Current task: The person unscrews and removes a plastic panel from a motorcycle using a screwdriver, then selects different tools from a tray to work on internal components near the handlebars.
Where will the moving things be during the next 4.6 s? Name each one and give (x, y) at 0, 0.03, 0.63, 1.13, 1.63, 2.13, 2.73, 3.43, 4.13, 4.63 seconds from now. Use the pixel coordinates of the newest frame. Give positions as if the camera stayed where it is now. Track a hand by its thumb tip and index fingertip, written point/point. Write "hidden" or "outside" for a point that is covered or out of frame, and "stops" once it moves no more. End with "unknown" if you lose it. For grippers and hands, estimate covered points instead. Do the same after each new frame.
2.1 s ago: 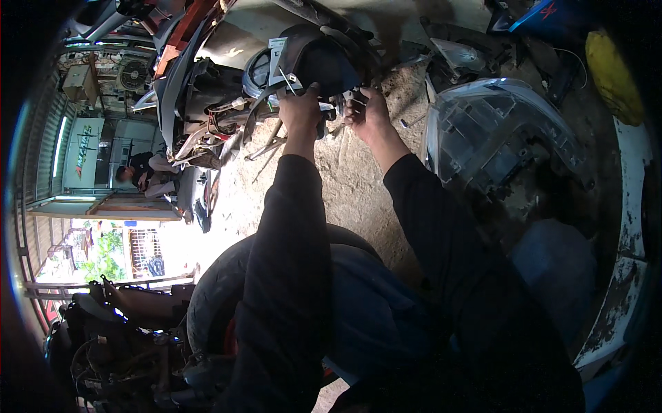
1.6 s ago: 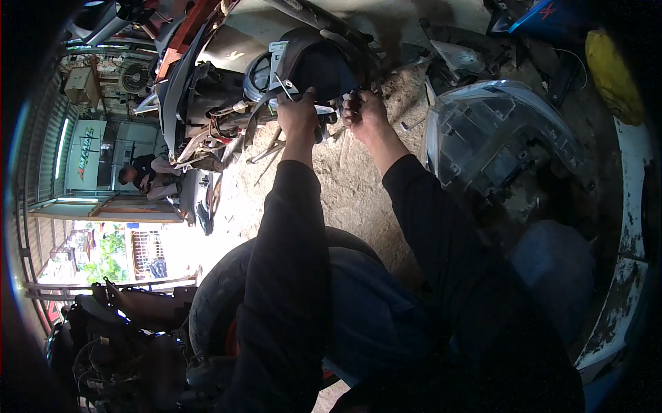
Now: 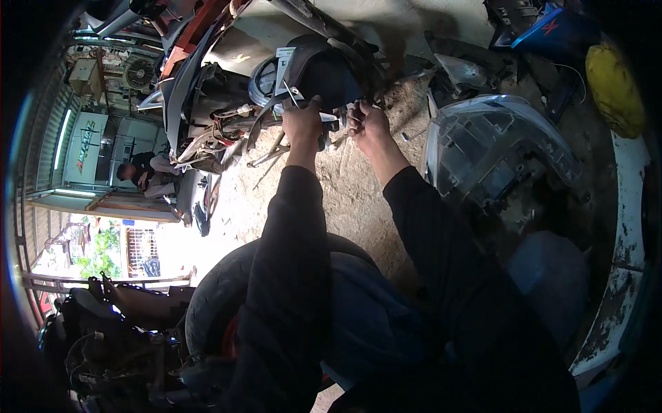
green-handled screwdriver: (303, 112) (303, 111) (294, 116) (293, 120) (284, 107) (286, 90) (330, 66) (346, 70) (345, 80) (338, 82)
left hand: (318, 99)/(311, 112) (318, 99)/(311, 112) (298, 98)/(306, 105) (287, 98)/(292, 95) (277, 90)/(284, 81) (279, 81)/(296, 76) (316, 79)/(303, 67) (317, 63)/(300, 54) (291, 87)/(295, 88) (289, 104)/(298, 102)
right hand: (361, 99)/(355, 106) (362, 99)/(355, 107) (362, 104)/(356, 113) (321, 95)/(314, 101) (292, 117)/(300, 81) (302, 105)/(301, 77) (337, 73)/(326, 69) (351, 73)/(337, 66) (352, 78)/(336, 78) (343, 82)/(331, 84)

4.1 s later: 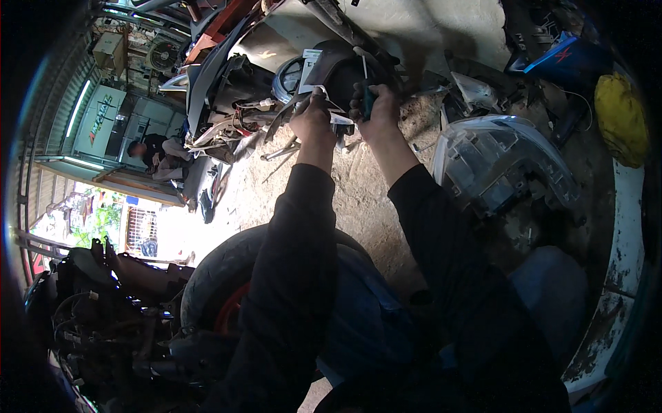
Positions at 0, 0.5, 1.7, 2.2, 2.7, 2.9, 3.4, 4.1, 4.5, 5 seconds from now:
green-handled screwdriver: (366, 87) (359, 88) (358, 91) (337, 89) stops
left hand: (316, 87)/(319, 89) (310, 103)/(320, 102) (319, 93)/(315, 91) (320, 93)/(312, 90) (320, 91)/(317, 90) (320, 90)/(319, 92) (320, 94)/(316, 93) (317, 94)/(318, 94) (318, 101)/(318, 94) (319, 97)/(318, 89)
right hand: (373, 86)/(358, 84) (364, 88)/(352, 89) (363, 90)/(350, 92) (346, 89)/(336, 93) (344, 91)/(334, 98) stops

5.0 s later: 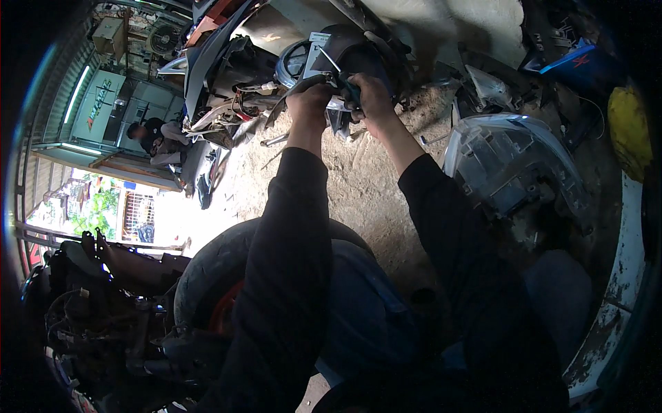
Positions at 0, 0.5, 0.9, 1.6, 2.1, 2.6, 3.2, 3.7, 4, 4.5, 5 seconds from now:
green-handled screwdriver: (341, 75) (341, 76) (342, 76) (342, 76) (343, 78) (342, 77) (342, 78) (341, 77) (342, 77) (342, 77) (384, 40)
left hand: (325, 82)/(324, 73) (326, 84)/(322, 79) (328, 84)/(323, 79) (317, 79)/(319, 78) (324, 81)/(322, 75) (325, 83)/(319, 77) (328, 77)/(325, 79) (329, 77)/(326, 80) (328, 82)/(322, 79) (327, 79)/(325, 81) (340, 67)/(365, 56)
right hand: (352, 77)/(346, 86) (352, 78)/(346, 85) (353, 78)/(347, 84) (352, 79)/(345, 84) (352, 79)/(344, 83) (352, 79)/(345, 85) (352, 79)/(343, 84) (352, 78)/(346, 86) (352, 77)/(347, 87) (353, 78)/(343, 83) (382, 40)/(367, 45)

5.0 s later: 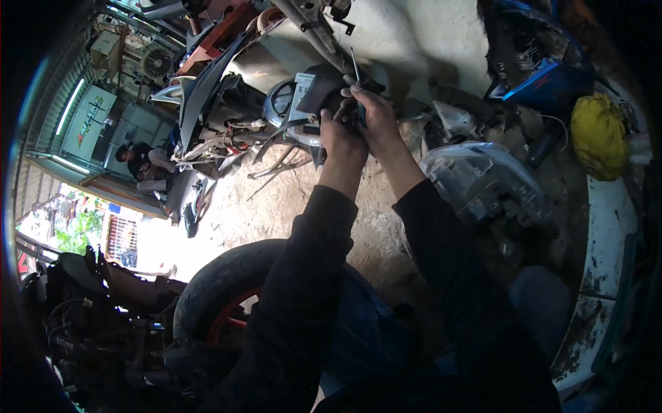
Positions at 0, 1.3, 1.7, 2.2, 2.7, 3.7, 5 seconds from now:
green-handled screwdriver: (359, 87) (480, 44) outside (449, 167) (416, 148) (461, 153) (459, 275)
dark-handled screwdriver: hidden hidden hidden (415, 179) (411, 175) (411, 162) (467, 263)
left hand: (322, 110)/(343, 100) (461, 105)/(471, 95) (432, 50)/(470, 54) (418, 174)/(415, 183) (408, 175)/(406, 177) (420, 164)/(417, 174) (470, 267)/(455, 284)
right hand: (357, 87)/(345, 91) (477, 32)/(457, 50) unknown

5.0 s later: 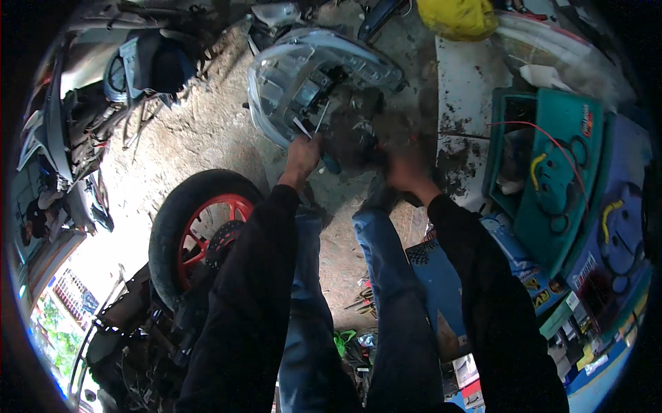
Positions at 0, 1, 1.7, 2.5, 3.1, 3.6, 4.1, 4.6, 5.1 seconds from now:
green-handled screwdriver: (313, 142) hidden hidden hidden hidden hidden hidden hidden (493, 319)
dark-handled screwdriver: (317, 131) hidden hidden hidden hidden (553, 330) (496, 257) (448, 209) (501, 293)
cordless impact wrench: (357, 139) outside (506, 410) (549, 379) (559, 396) (518, 256) (486, 207) (468, 202) (473, 197)

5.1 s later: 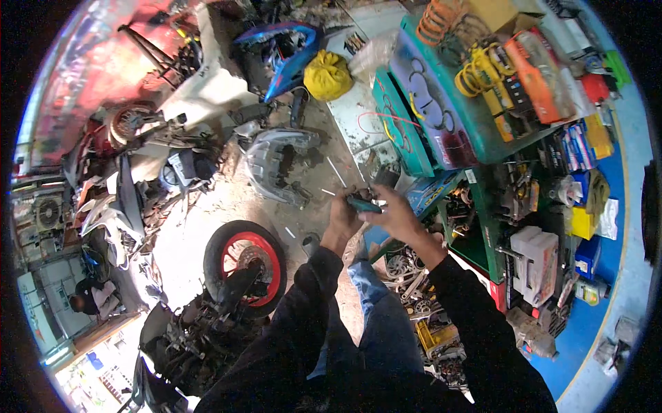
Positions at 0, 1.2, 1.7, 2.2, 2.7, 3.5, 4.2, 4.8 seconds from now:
green-handled screwdriver: (352, 200) (352, 348) (382, 338) (417, 304) hidden hidden hidden hidden
dark-handled screwdriver: (344, 186) (349, 344) (385, 332) (420, 300) hidden hidden hidden hidden
hex key set in red holder: hidden hidden hidden hidden (383, 294) (381, 284) (380, 308) (419, 309)
L-shaped metal wrench: hidden hidden (315, 288) (315, 288) (315, 288) (319, 285) (350, 304) (414, 290)
left hand: (351, 187)/(360, 188) (312, 327)/(324, 323) (346, 325)/(353, 327) (402, 292)/(407, 292) (370, 276)/(374, 281) (319, 288)/(315, 284) (354, 296)/(350, 293) (413, 291)/(415, 293)
right hand: (366, 209)/(372, 185) (345, 343)/(340, 335) (378, 334)/(380, 329) (413, 304)/(413, 300) (425, 288)/(427, 287) (377, 285)/(380, 287) (371, 310)/(382, 304) (413, 304)/(421, 301)

